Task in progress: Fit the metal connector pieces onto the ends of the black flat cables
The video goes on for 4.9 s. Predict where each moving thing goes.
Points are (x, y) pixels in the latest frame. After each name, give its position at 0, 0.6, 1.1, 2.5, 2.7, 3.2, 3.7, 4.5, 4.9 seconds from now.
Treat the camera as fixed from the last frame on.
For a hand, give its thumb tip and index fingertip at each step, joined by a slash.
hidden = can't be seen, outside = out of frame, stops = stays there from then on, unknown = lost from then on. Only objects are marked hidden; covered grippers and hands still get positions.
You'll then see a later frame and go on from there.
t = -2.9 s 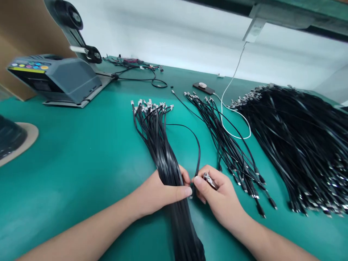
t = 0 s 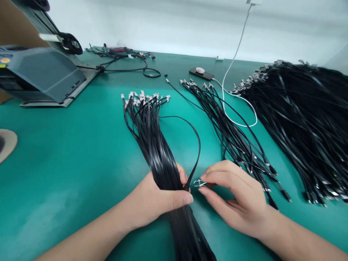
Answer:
bundle of black flat cables: (164, 167) (165, 170) (164, 169) (115, 152) (113, 151) (129, 151) (160, 166) (159, 169) (165, 170)
small metal clippers: (200, 183) (194, 187) (194, 187) outside outside (205, 158) (205, 192) (212, 156) (195, 166)
single black flat cable: (195, 130) (195, 130) (195, 130) (278, 96) (268, 107) (185, 119) (187, 122) stops
single black flat cable: hidden hidden hidden hidden hidden hidden hidden (218, 123) (196, 124)
left hand: (194, 199)/(183, 184) (196, 198)/(182, 184) (196, 199)/(182, 184) (139, 137)/(143, 149) (140, 137)/(143, 150) (152, 148)/(151, 167) (183, 180)/(187, 170) (188, 179)/(183, 182) (196, 190)/(184, 181)
right hand: (204, 188)/(202, 182) (200, 192)/(196, 186) (201, 190)/(197, 187) outside unknown

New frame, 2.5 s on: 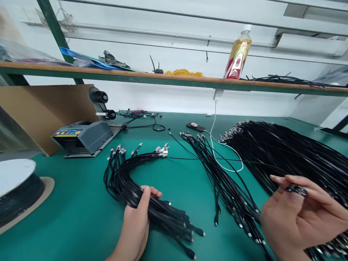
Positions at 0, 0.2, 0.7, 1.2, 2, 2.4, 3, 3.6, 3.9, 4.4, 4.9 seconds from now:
bundle of black flat cables: (136, 196) (134, 195) (144, 195) (165, 209) (165, 212) (169, 213) (162, 208) (166, 214) (166, 213) stops
small metal clippers: (296, 191) (302, 197) (202, 203) (199, 233) (202, 199) (191, 209) (195, 233) (191, 224) (198, 213) (197, 210) (192, 219)
single black flat cable: (228, 160) (223, 167) (185, 168) (186, 171) stops
single black flat cable: hidden hidden hidden hidden (203, 174) (191, 173) (176, 188) (182, 180) (173, 191) (178, 185) (182, 183)
left hand: (153, 183)/(154, 194) (154, 184)/(153, 194) (160, 193)/(158, 210) (182, 222)/(186, 214) (187, 222)/(183, 226) (193, 233)/(184, 226) (182, 212)/(177, 216) (189, 232)/(184, 235) (189, 230)/(186, 228) (187, 225)/(187, 222) (188, 228)/(188, 220)
right hand: (280, 186)/(301, 188) (282, 188)/(308, 199) (205, 204)/(202, 205) (199, 233)/(191, 231) (202, 202)/(197, 196) (190, 215)/(184, 200) (195, 238)/(179, 230) (191, 229)/(178, 204) (197, 221)/(192, 202) (197, 217)/(195, 206) (194, 224)/(190, 211)

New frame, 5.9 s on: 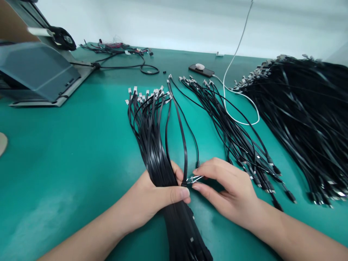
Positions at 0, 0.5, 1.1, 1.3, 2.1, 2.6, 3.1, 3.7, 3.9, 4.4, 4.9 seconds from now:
small metal clippers: (194, 179) (195, 180) (194, 179) (194, 179) (210, 168) (207, 161) (195, 182) (194, 182) (194, 182) (195, 181) (200, 166)
single black flat cable: (183, 136) (183, 136) (183, 136) (183, 136) (194, 130) (199, 128) (189, 132) (188, 133) (188, 134) (188, 135) (196, 119)
left hand: (192, 190)/(181, 181) (192, 190)/(181, 181) (193, 190)/(181, 181) (193, 190)/(181, 181) (194, 192)/(189, 185) (197, 193)/(187, 184) (198, 201)/(181, 185) (198, 200)/(181, 183) (198, 199)/(180, 183) (198, 195)/(180, 183) (192, 184)/(181, 182)
right hand: (195, 185)/(193, 175) (195, 187)/(194, 177) (195, 185)/(193, 177) (195, 183)/(194, 177) (212, 170)/(203, 173) (208, 166)/(204, 166) (196, 188)/(196, 186) (195, 189)/(195, 187) (195, 189)/(195, 186) (199, 185)/(196, 184) (201, 170)/(196, 169)

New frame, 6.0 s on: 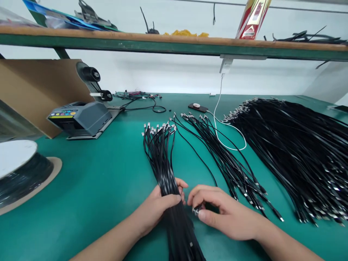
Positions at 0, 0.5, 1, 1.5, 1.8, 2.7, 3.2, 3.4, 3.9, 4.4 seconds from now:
small metal clippers: (197, 212) (192, 213) (199, 174) (198, 194) (196, 198) (202, 196) (195, 206) (197, 206) (191, 195) (191, 196)
single black flat cable: hidden (180, 175) (198, 147) (192, 151) (192, 152) (191, 152) (193, 151) (187, 151) stops
left hand: (183, 196)/(185, 186) (186, 195)/(184, 188) (191, 206)/(182, 197) (191, 202)/(182, 195) (191, 201)/(182, 195) (192, 201)/(182, 196) (191, 202)/(182, 197) (192, 206)/(182, 197) stops
right hand: (197, 212)/(196, 213) (191, 214)/(191, 216) (198, 179)/(194, 176) (200, 199)/(198, 194) (198, 202)/(196, 199) (202, 200)/(200, 193) (198, 209)/(192, 203) (199, 207)/(195, 199) (194, 201)/(190, 194) (194, 200)/(189, 195)

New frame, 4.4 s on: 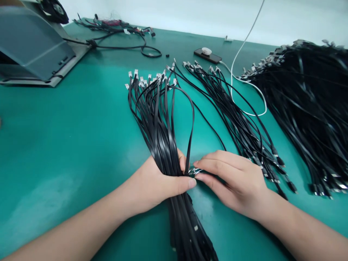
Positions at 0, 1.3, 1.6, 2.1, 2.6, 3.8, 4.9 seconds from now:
bundle of black flat cables: (167, 159) (142, 143) (141, 142) (136, 140) (137, 138) (129, 134) (132, 145)
small metal clippers: (195, 171) hidden (261, 162) hidden hidden hidden (196, 150)
single black flat cable: (193, 110) hidden (310, 83) (162, 127) (159, 123) hidden hidden
left hand: (197, 182)/(182, 171) (166, 139)/(165, 156) (162, 136)/(161, 157) (159, 137)/(157, 155) (159, 138)/(158, 155) (157, 138)/(154, 155) (156, 141)/(158, 160)

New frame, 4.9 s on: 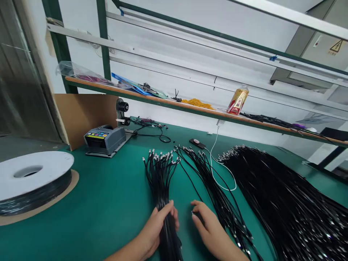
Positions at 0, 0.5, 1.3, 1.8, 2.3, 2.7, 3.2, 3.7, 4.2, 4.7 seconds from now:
bundle of black flat cables: (162, 202) (123, 192) (159, 228) (165, 247) (153, 211) (168, 206) (165, 209) (170, 210) (172, 212) (170, 209)
small metal clippers: (194, 212) (204, 198) (199, 212) (191, 201) (184, 190) (191, 218) (191, 234) (193, 234) (192, 236) (215, 212)
single black flat cable: hidden hidden hidden hidden hidden hidden hidden hidden (182, 221) (202, 191)
left hand: (174, 201)/(173, 214) (135, 201)/(125, 218) (163, 231)/(167, 252) outside (165, 204)/(168, 213) (179, 216)/(179, 208) (164, 232)/(164, 223) (180, 215)/(183, 214) (182, 222)/(185, 214) (184, 213)/(184, 214)
right hand: (195, 214)/(193, 214) (203, 200)/(200, 196) (197, 213)/(197, 215) (164, 181)/(165, 179) (183, 185)/(176, 189) (186, 220)/(185, 223) (183, 242)/(178, 239) (184, 236)/(185, 242) (184, 238)/(187, 245) (203, 212)/(203, 219)

